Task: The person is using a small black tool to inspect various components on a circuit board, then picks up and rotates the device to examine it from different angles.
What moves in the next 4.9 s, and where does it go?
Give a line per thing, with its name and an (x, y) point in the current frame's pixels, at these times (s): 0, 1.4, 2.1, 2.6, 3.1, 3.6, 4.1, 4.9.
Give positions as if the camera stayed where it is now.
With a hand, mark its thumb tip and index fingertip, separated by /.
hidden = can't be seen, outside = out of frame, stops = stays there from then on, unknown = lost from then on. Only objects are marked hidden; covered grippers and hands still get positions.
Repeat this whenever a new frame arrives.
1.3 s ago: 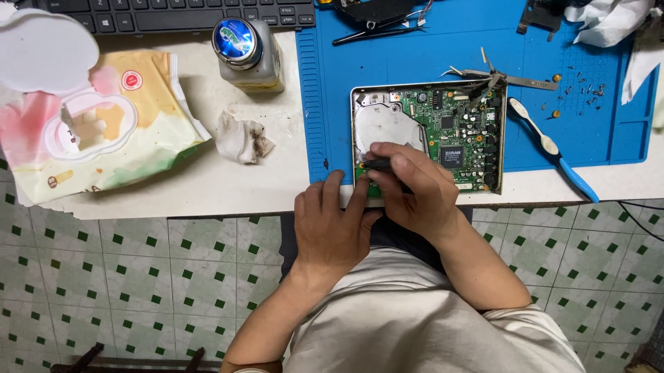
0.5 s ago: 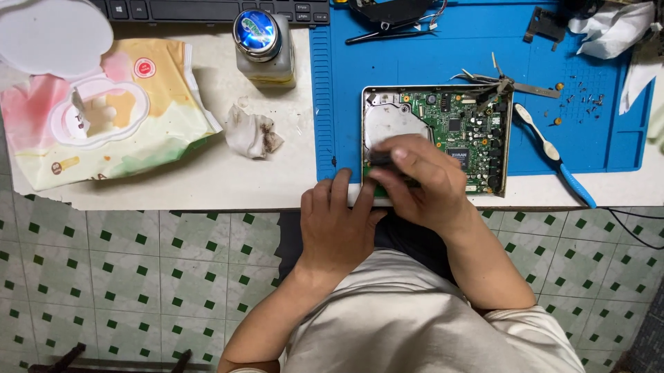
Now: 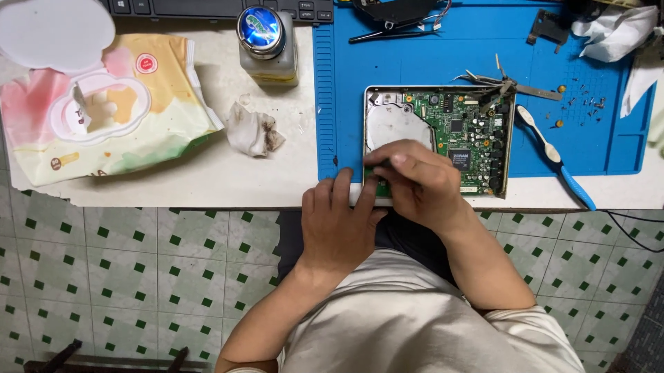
black pry tool: (388, 166) (381, 161) (381, 156) (389, 164) (403, 158) (421, 149) (444, 138) (519, 144)
left hand: (385, 208)/(373, 177) (383, 207)/(373, 178) (384, 206)/(373, 177) (383, 206)/(373, 177) (384, 206)/(373, 175) (386, 205)/(375, 175) (385, 206)/(376, 174) (385, 215)/(382, 194)
right hand: (370, 167)/(390, 158) (369, 168)/(388, 154) (372, 171)/(393, 151) (371, 168)/(396, 154) (379, 162)/(415, 136) (397, 159)/(455, 131) (418, 145)/(491, 110) (496, 143)/(569, 124)

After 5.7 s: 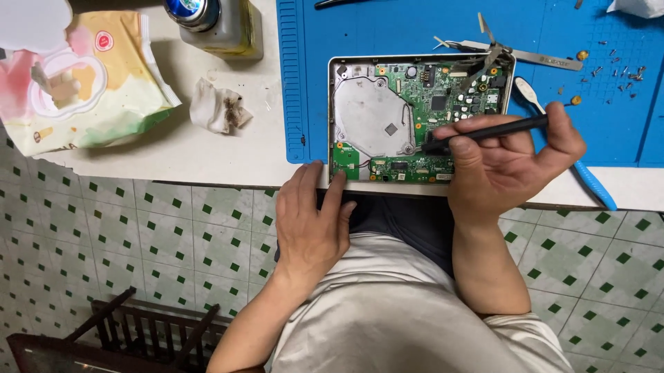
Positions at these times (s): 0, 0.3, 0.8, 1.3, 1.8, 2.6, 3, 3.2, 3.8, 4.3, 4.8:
black pry tool: (488, 133) (487, 134) (485, 135) (488, 134) (481, 123) (485, 125) (482, 137) (481, 135) (481, 137) (484, 137) (545, 186)
left hand: (350, 200)/(340, 174) (349, 205)/(336, 191) (347, 207)/(338, 202) (348, 199)/(342, 172) (354, 199)/(343, 170) (371, 187)/(360, 167) (412, 158)/(404, 141) (409, 155)/(406, 146) (330, 36)/(328, 38) (320, 37)/(341, 16) (305, 56)/(312, 48)
right hand: (462, 134)/(547, 113) (460, 137)/(547, 116) (452, 137)/(545, 119) (457, 138)/(538, 117) (452, 144)/(536, 100) (457, 150)/(538, 111) (452, 143)/(542, 117) (448, 142)/(539, 114) (451, 152)/(546, 116) (447, 153)/(545, 116) (568, 180)/(602, 194)

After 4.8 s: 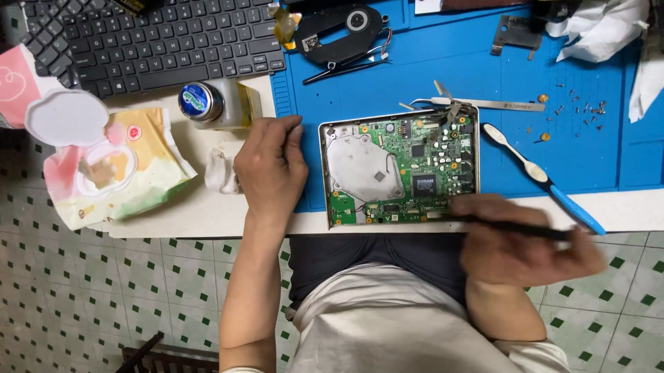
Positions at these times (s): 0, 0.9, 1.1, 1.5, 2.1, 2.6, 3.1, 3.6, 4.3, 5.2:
black pry tool: (510, 226) (490, 209) (497, 209) (499, 214) (517, 212) (534, 213) (547, 222) (551, 237) (552, 227) (532, 219)
open device casing with green circuit board: (400, 169) (398, 169) (400, 169) (395, 168) (408, 169) (423, 169) (442, 171) (452, 176) (451, 171) (429, 168)
left hand: (293, 127)/(298, 119) (332, 206)/(322, 204) (341, 222)/(330, 189) (329, 223)/(317, 193) (338, 224)/(326, 195) (347, 227)/(328, 186) (360, 227)/(339, 182) (363, 224)/(347, 179) (301, 221)/(292, 208) (296, 199)/(299, 196)
right hand: (531, 219)/(557, 233) (469, 206)/(481, 193) (486, 206)/(488, 200) (474, 204)/(487, 181) (484, 206)/(485, 172) (498, 207)/(501, 170) (513, 221)/(522, 176) (519, 242)/(530, 195) (522, 228)/(530, 183) (502, 216)/(516, 171)

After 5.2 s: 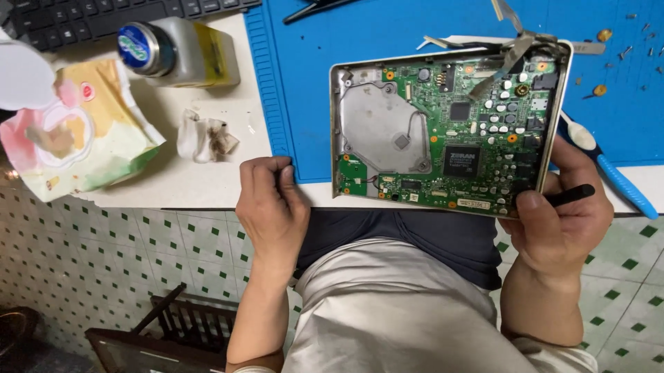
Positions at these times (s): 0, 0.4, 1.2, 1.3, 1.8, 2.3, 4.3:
black pry tool: (568, 197) (561, 199) (557, 205) (558, 205) (559, 205) (557, 209) hidden
open device casing with green circuit board: (442, 131) (437, 127) (443, 138) (444, 138) (442, 138) (440, 140) (447, 203)
tiny black plastic piece: hidden hidden (303, 189) (304, 189) (323, 186) (344, 182) hidden
left hand: (282, 169)/(285, 165) (285, 163)/(287, 156) (305, 196)/(307, 179) (306, 196)/(307, 179) (331, 190)/(333, 186) (342, 183)/(338, 188) (335, 178)/(327, 163)
right hand: (529, 192)/(553, 135) (516, 196)/(542, 136) (510, 203)/(536, 140) stops

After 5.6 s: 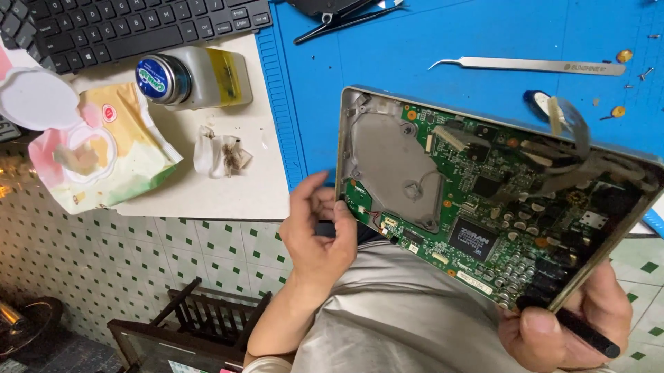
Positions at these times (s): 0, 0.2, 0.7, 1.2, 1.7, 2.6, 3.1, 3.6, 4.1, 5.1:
black pry tool: (583, 332) (582, 332) (583, 322) outside (662, 81) (486, 52) (480, 43) stops
open device casing with green circuit board: (471, 197) (472, 199) (468, 193) (461, 146) (421, 169) (388, 149) (385, 146) (365, 144) (365, 143) (360, 140)
left hand: (340, 205)/(326, 179) (340, 205)/(343, 186) (339, 208)/(331, 178) (339, 229)/(343, 192) (330, 286)/(348, 271) (443, 352)/(477, 303) (439, 362)/(462, 308) (419, 326)/(443, 296) (421, 318)/(437, 284) (405, 319)/(426, 292)
right hand: (540, 308)/(612, 261) (535, 304)/(600, 241) (534, 301)/(601, 242) (598, 216)/(626, 135) (608, 111)/(527, 67) (466, 73)/(439, 78) (464, 64)/(437, 71) (464, 69)/(423, 62) stops

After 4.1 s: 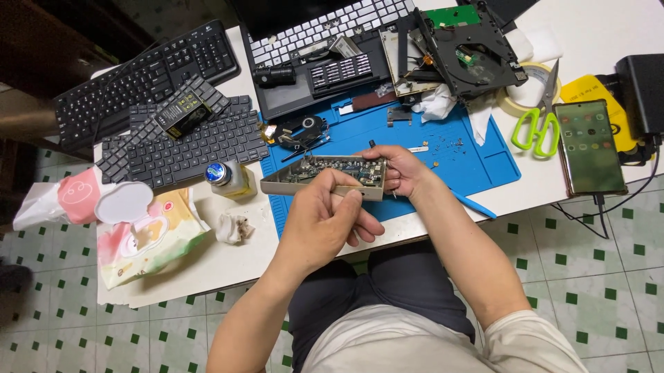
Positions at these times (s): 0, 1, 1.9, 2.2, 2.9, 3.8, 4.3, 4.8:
black pry tool: (372, 144) (372, 144) (373, 144) (373, 144) (375, 143) (421, 169) (415, 163) (424, 182)
open device casing with green circuit board: (327, 176) (325, 176) (324, 179) (324, 179) (323, 179) (336, 174) (337, 169) (351, 178)
left hand: (357, 196)/(362, 190) (351, 198)/(359, 194) (344, 206)/(353, 205) (339, 204)/(350, 203) (335, 207)/(344, 203) (287, 239)/(301, 232) (299, 225)/(300, 226) (292, 230)/(293, 228)
right hand: (366, 154)/(350, 157) (367, 155)/(351, 157) (367, 154)/(355, 156) (367, 155)/(355, 156) (368, 154)/(356, 155) (398, 168)/(399, 148) (397, 165)/(394, 150) (403, 181)/(406, 163)

